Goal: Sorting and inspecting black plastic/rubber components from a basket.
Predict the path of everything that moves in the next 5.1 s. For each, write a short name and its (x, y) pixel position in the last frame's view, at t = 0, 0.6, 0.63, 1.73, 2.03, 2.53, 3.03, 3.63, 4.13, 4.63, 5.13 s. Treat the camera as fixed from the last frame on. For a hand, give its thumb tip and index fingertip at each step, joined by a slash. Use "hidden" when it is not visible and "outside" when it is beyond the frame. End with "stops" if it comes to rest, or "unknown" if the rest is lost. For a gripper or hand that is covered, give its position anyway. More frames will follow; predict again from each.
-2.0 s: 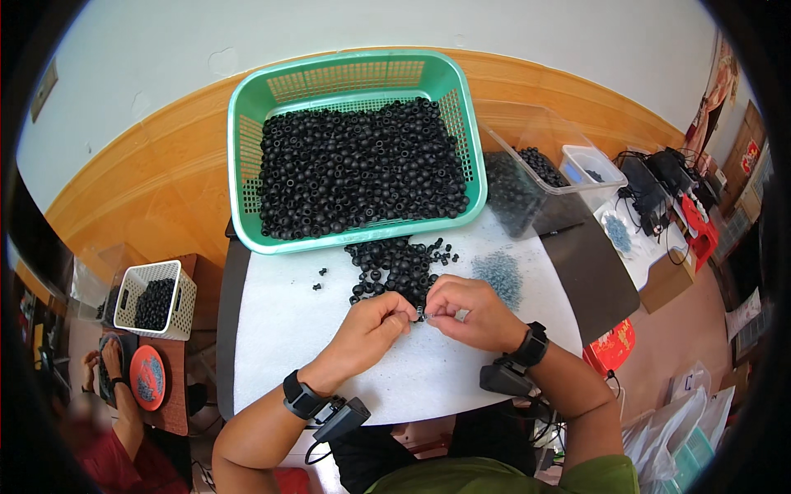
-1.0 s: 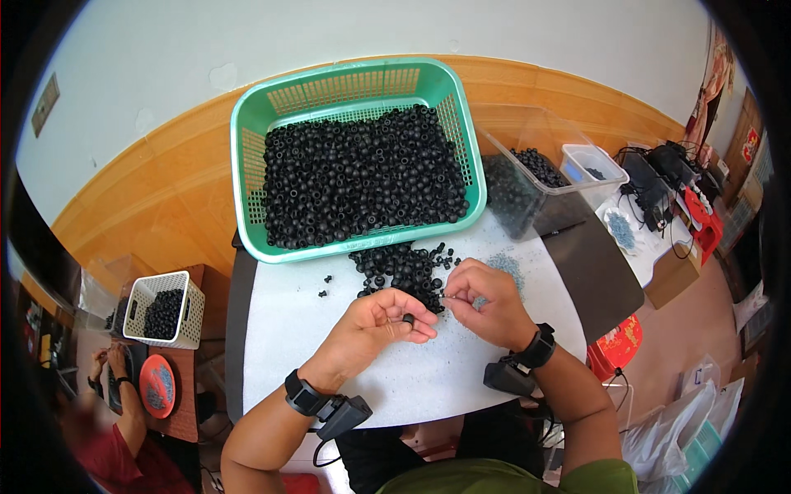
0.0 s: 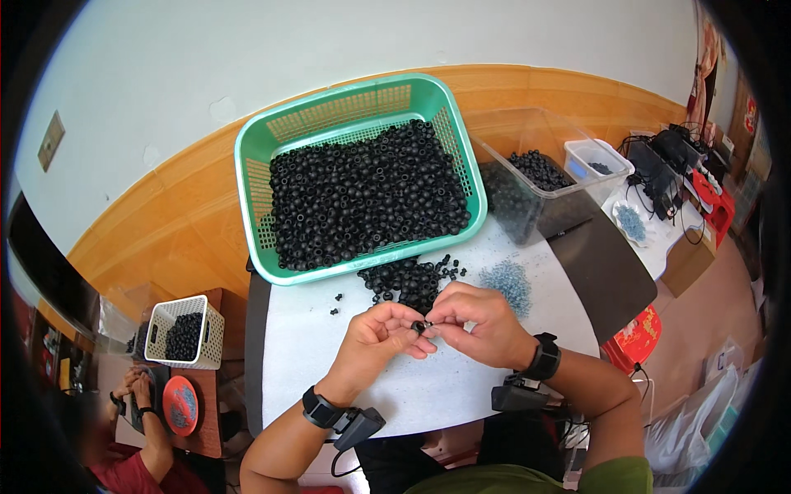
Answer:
black round plastic cap: (418, 326) (400, 314) (400, 314) (379, 292) (382, 296) (403, 313) (406, 315) (408, 322) hidden hidden hidden
left hand: (415, 331)/(423, 317) (405, 320)/(407, 310) (403, 319)/(406, 309) (379, 298)/(381, 289) (384, 302)/(384, 293) (408, 324)/(406, 309) (412, 325)/(409, 312) (409, 329)/(409, 319) (370, 295)/(378, 288) (341, 281)/(351, 281) (366, 290)/(375, 289)
right hand: (439, 331)/(435, 322) (425, 325)/(407, 315) (425, 322)/(407, 312) (398, 355)/(397, 351) (405, 349)/(400, 346) (415, 310)/(405, 301) (419, 311)/(406, 300) (418, 328)/(402, 309) (491, 205)/(496, 184) (454, 282)/(445, 270) (413, 335)/(408, 327)

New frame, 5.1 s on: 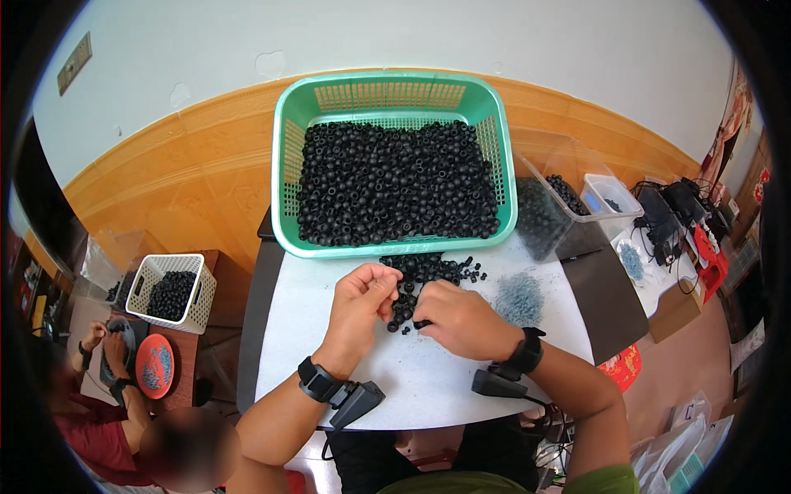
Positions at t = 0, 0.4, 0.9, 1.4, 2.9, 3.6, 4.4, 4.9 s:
black round plastic cap: (420, 324) (441, 310) (410, 308) (411, 310) (440, 320) (410, 287) (407, 283) (420, 300)
left hand: (393, 276)/(401, 277) (438, 325)/(439, 302) (410, 317)/(408, 308) (409, 318)/(408, 312) (439, 330)/(441, 318) (409, 294)/(409, 286) (405, 288)/(404, 282) (419, 305)/(420, 298)
right hand: (429, 329)/(427, 320) (448, 317)/(445, 305) (580, 410)/(582, 412) (575, 421)/(572, 429) (455, 322)/(453, 313) (457, 311)/(448, 300) (440, 339)/(438, 331) (452, 312)/(443, 306)

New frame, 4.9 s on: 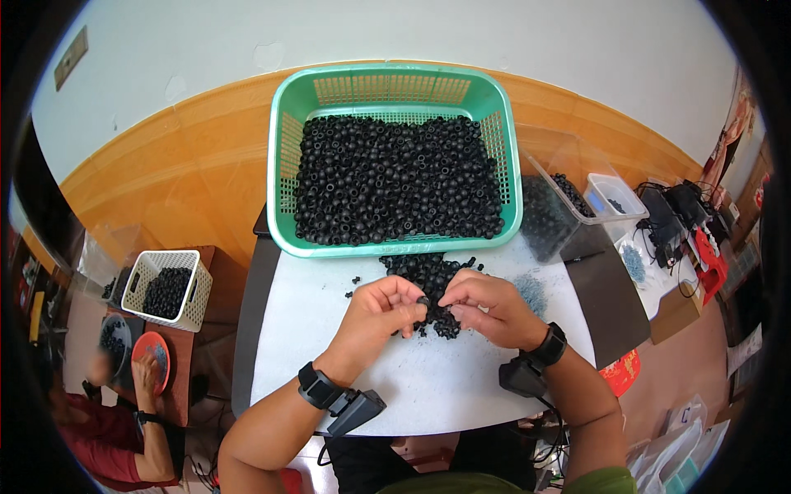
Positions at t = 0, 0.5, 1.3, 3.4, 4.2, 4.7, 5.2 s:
black round plastic cap: (423, 303) (439, 318) (438, 317) hidden hidden hidden hidden
black round plastic cap: hidden hidden hidden hidden (440, 312) (431, 315) (429, 325)
left hand: (421, 307)/(422, 300) (439, 329)/(439, 319) (440, 328)/(440, 317) (390, 274)/(398, 280) (435, 325)/(447, 297) (435, 324)/(430, 313) (431, 335)/(429, 323)
right hand: (456, 315)/(446, 309) (453, 319)/(441, 309) (452, 319)/(445, 309) (449, 301)/(449, 294) (452, 304)/(442, 318) (508, 305)/(506, 302) (507, 315)/(512, 313)

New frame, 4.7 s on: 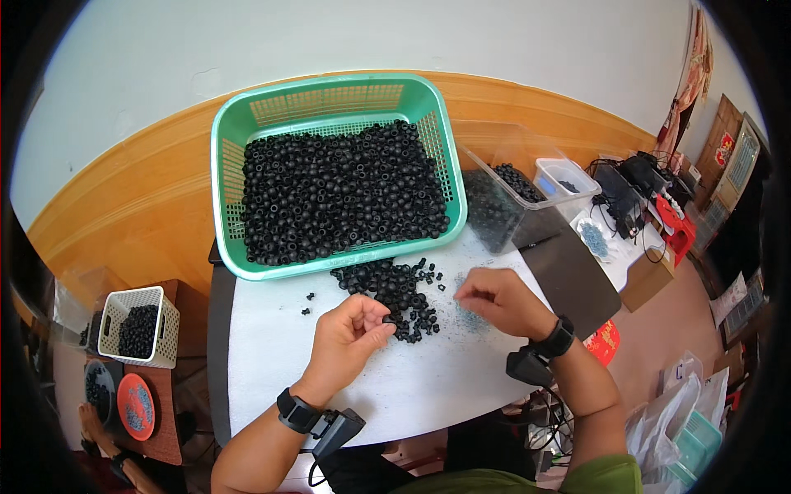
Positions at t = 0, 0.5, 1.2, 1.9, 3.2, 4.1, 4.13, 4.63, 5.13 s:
black round plastic cap: (388, 321) (388, 332) (391, 331) (393, 326) (386, 320) (354, 293) (354, 293) (367, 301) (364, 298)
left hand: (393, 329)/(386, 319) (392, 341)/(387, 329) (392, 344)/(390, 330) (398, 337)/(393, 326) (394, 330)/(388, 320) (356, 298)/(353, 293) (356, 299)/(354, 294) (369, 307)/(367, 301) (368, 305)/(364, 298)
right hand: (465, 301)/(462, 299) (467, 311)/(472, 308) (456, 321)/(457, 315) (409, 328)/(396, 319) (408, 328)/(394, 318) (403, 332)/(403, 327) (402, 332)/(402, 327) (399, 320)/(403, 317) (409, 340)/(410, 335)

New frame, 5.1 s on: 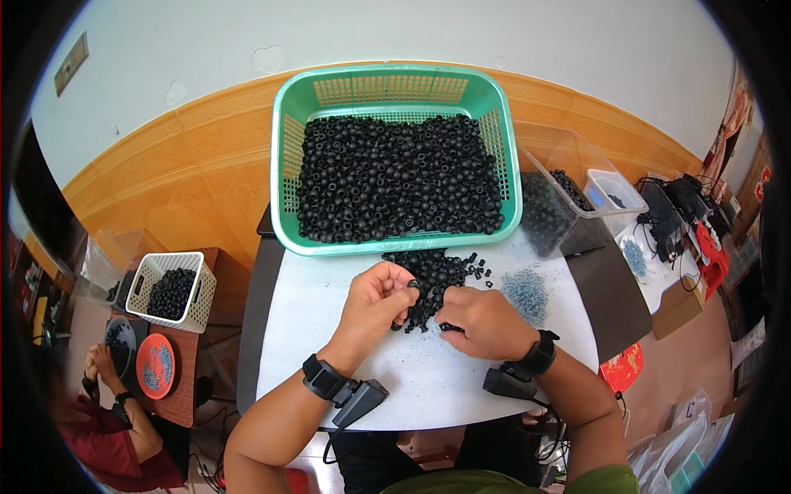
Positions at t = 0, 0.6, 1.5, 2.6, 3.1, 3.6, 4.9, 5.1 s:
black round plastic cap: (413, 284) (427, 298) (439, 314) (562, 219) hidden hidden hidden hidden
left hand: (416, 291)/(413, 284) (429, 306)/(427, 295) (442, 325)/(439, 315) (416, 290)/(418, 289) (385, 262)/(388, 269) (387, 262)/(393, 270) (397, 259)/(396, 263) (384, 264)/(381, 270)
right hand: (450, 331)/(452, 326) (456, 314)/(457, 303) (454, 318)/(450, 308) (548, 229)/(565, 216) (553, 222)/(560, 216) (436, 303)/(437, 299) (434, 315)/(436, 313) (436, 310)/(438, 310)

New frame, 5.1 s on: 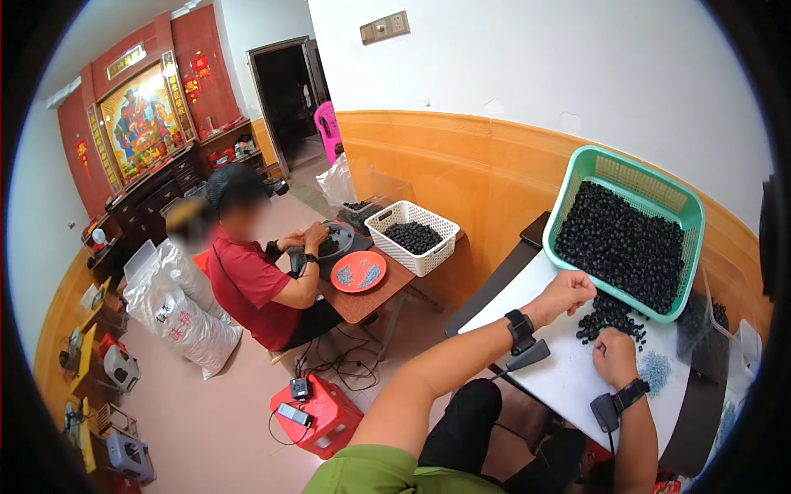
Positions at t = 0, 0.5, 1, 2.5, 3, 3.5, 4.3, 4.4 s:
black round plastic cap: hidden hidden hidden hidden (573, 340) (620, 327) (612, 347) (611, 348)
small black plastic insert: hidden hidden hidden hidden (592, 357) (632, 338) (630, 337) (648, 336)
left hand: (594, 292)/(590, 296) (537, 315)/(535, 319) (531, 313)/(528, 315) (559, 342)/(566, 327) (570, 345)/(574, 337) (618, 321)/(618, 332) (608, 352)/(615, 348) (608, 353)/(616, 349)
right hand: (600, 349)/(601, 348) (612, 332)/(611, 326) (615, 321)/(612, 317) (598, 354)/(596, 353) (593, 361)/(596, 356) (629, 345)/(637, 330) (631, 348)/(638, 337) (645, 349)/(650, 342)

